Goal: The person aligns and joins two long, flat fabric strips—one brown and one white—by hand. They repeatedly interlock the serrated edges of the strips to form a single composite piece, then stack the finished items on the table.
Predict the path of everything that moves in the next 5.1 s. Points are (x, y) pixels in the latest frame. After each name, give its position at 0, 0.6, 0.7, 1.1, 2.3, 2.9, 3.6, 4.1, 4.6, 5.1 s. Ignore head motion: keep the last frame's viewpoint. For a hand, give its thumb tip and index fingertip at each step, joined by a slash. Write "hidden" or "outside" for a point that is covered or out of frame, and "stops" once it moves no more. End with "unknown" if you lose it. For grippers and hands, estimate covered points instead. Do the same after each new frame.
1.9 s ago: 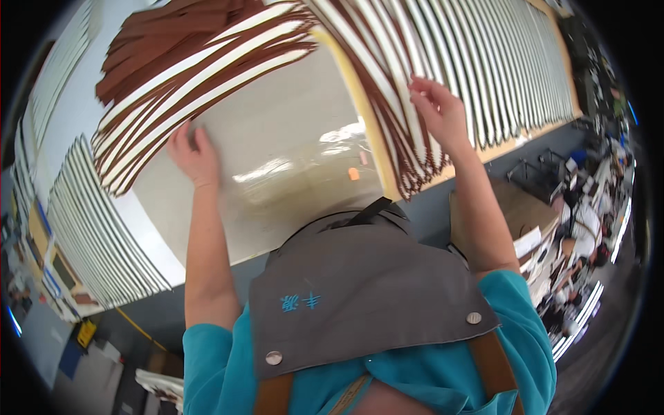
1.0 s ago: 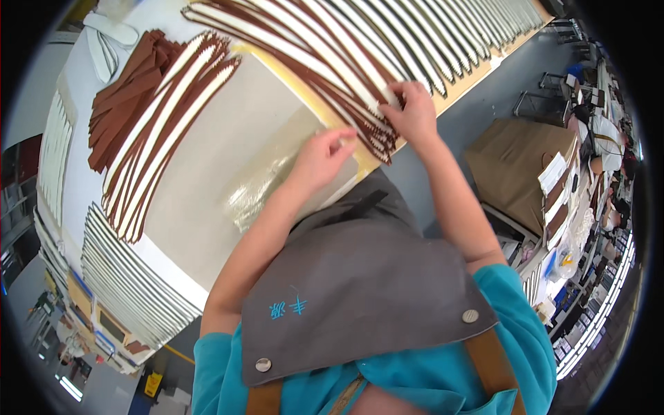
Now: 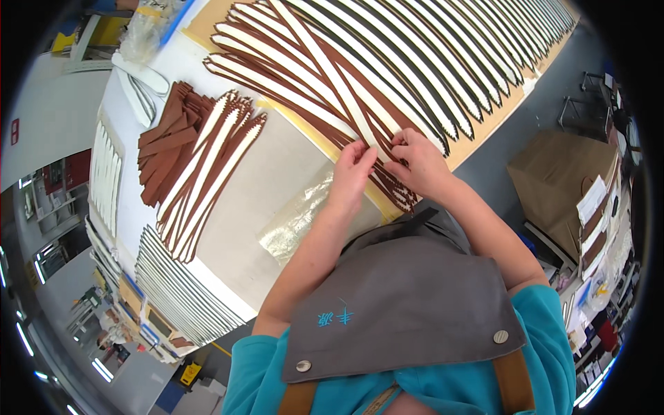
bunch of brown and white strips: (327, 71) (322, 72) (325, 75) (324, 110) (317, 90) (342, 107) (348, 117) (346, 110) (338, 110) (330, 102)
left hand: (374, 145)/(371, 142) (369, 141)/(373, 131) (369, 139)/(376, 129) (280, 55)/(292, 52) (252, 40)/(247, 34) (320, 314)/(322, 311) (315, 336)/(319, 332) (313, 338)/(319, 333) (299, 319)/(305, 312) (312, 259)/(314, 252)
right hand: (391, 166)/(397, 159) (389, 176)/(398, 159) (388, 179)/(394, 170) (403, 198)/(399, 204) (404, 169)/(413, 170) (406, 159)/(409, 168) (404, 151)/(406, 158) (401, 147)/(405, 153) (402, 145)/(406, 152) (400, 152)/(403, 159)

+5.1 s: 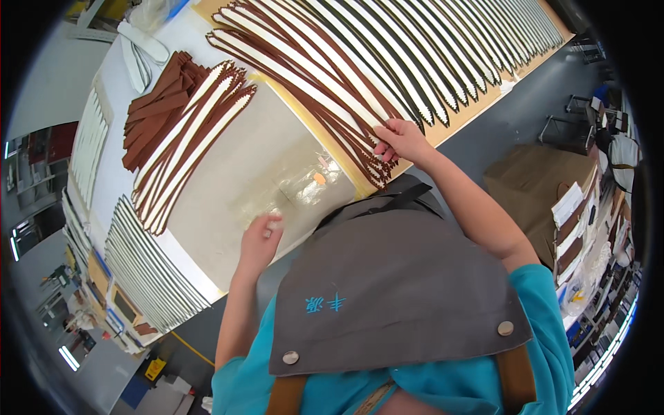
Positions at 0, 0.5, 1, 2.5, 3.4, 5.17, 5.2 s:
bunch of brown and white strips: (316, 81) (302, 73) (305, 83) (305, 72) (312, 77) (298, 81) (298, 81)
left hand: (283, 230)/(286, 224) (340, 120)/(345, 121) (343, 126)/(346, 124) (341, 125)/(348, 117) (341, 127)/(346, 122) (324, 130)/(338, 120) (324, 130)/(338, 120)
right hand: (377, 131)/(380, 139) (384, 143)/(387, 142) (380, 133)/(388, 132) (372, 149)/(368, 137) (371, 144)/(371, 133) (385, 135)/(389, 126) (384, 135)/(388, 128)

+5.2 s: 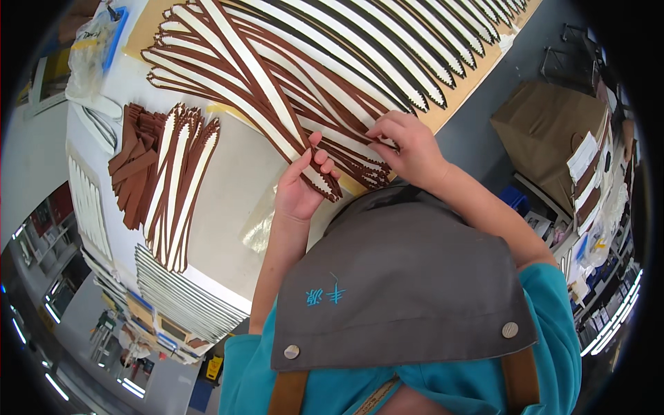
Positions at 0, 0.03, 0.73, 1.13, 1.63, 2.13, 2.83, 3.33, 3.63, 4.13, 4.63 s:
bunch of brown and white strips: (259, 104) (260, 103) (259, 105) (260, 103) (263, 104) (261, 112) (248, 123) (256, 121) (257, 121) (256, 128) (260, 129)
left hand: (305, 152)/(318, 133) (305, 151)/(318, 133) (301, 150)/(316, 142) (303, 146)/(319, 142) (310, 139)/(320, 139) (303, 145)/(319, 145) (295, 162)/(309, 151) (313, 155)/(324, 148) (313, 154)/(322, 149) (316, 162)/(330, 159) (323, 162)/(332, 152)
right hand: (374, 143)/(377, 134) (373, 144)/(377, 135) (384, 132)/(386, 125) (371, 151)/(375, 146) (374, 149)/(375, 141) (352, 171)/(350, 165) (368, 167)/(366, 152) (361, 184)/(361, 176) (363, 176)/(367, 172) (352, 202)/(350, 190) (369, 164)/(370, 145)

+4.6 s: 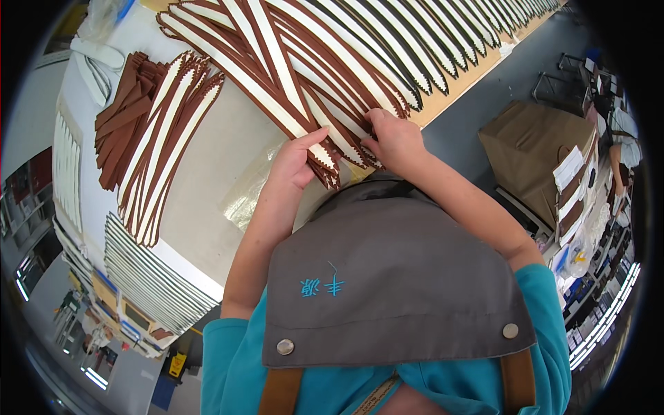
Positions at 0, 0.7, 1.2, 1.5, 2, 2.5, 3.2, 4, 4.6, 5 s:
bunch of brown and white strips: (266, 87) (268, 88) (269, 87) (270, 88) (270, 88) (267, 85) (279, 85) (282, 84) (281, 97) (281, 95)
left hand: (324, 127)/(332, 123) (316, 130)/(331, 127) (315, 130)/(329, 127) (318, 128)/(330, 125) (319, 130)/(329, 126) (319, 127)/(325, 129) (329, 124)/(333, 126) (282, 103)/(323, 88) (301, 111)/(322, 109) (309, 113)/(320, 114)
right hand: (369, 139)/(372, 119) (349, 148)/(355, 139) (358, 127)/(348, 137) (355, 130)/(347, 141) (353, 133)/(360, 148) (346, 140)/(343, 142) (345, 137)/(336, 144) (330, 179)/(325, 162) (377, 154)/(384, 141) (361, 153)/(368, 148)

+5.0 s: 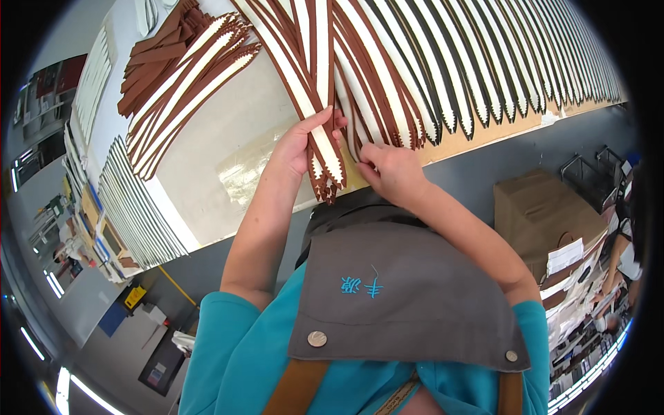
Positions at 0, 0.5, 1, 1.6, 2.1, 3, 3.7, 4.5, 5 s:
left hand: (327, 109)/(339, 113) (331, 102)/(346, 109) (339, 105)/(344, 113) (331, 107)/(346, 114) (335, 113)/(351, 115) (336, 109)/(354, 116) (320, 113)/(341, 114) (314, 115)/(332, 116) (313, 116)/(331, 117)
right hand: (363, 165)/(371, 162) (383, 158)/(389, 157) (380, 158)/(385, 153) (351, 159)/(352, 143) (382, 165)/(399, 156) (370, 163)/(369, 161) (348, 180)/(348, 178) (369, 167)/(372, 162) (360, 171)/(365, 168)

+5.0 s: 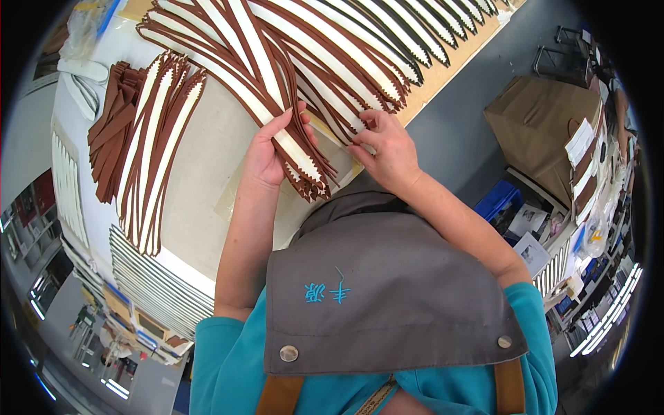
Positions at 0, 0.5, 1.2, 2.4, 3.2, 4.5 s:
bunch of brown and white strips: (261, 93) (259, 94) (256, 91) (255, 90) (252, 76) (246, 57)
left hand: (286, 111)/(303, 105) (287, 111)/(305, 109) (280, 113)/(294, 112) (290, 113)/(305, 108) (300, 105)/(317, 100) (320, 90)/(329, 83)
right hand: (358, 145)/(362, 140) (347, 146)/(337, 130) (362, 144)/(370, 133) (366, 110)/(367, 103) (352, 117)/(350, 98) (333, 107)/(335, 113)

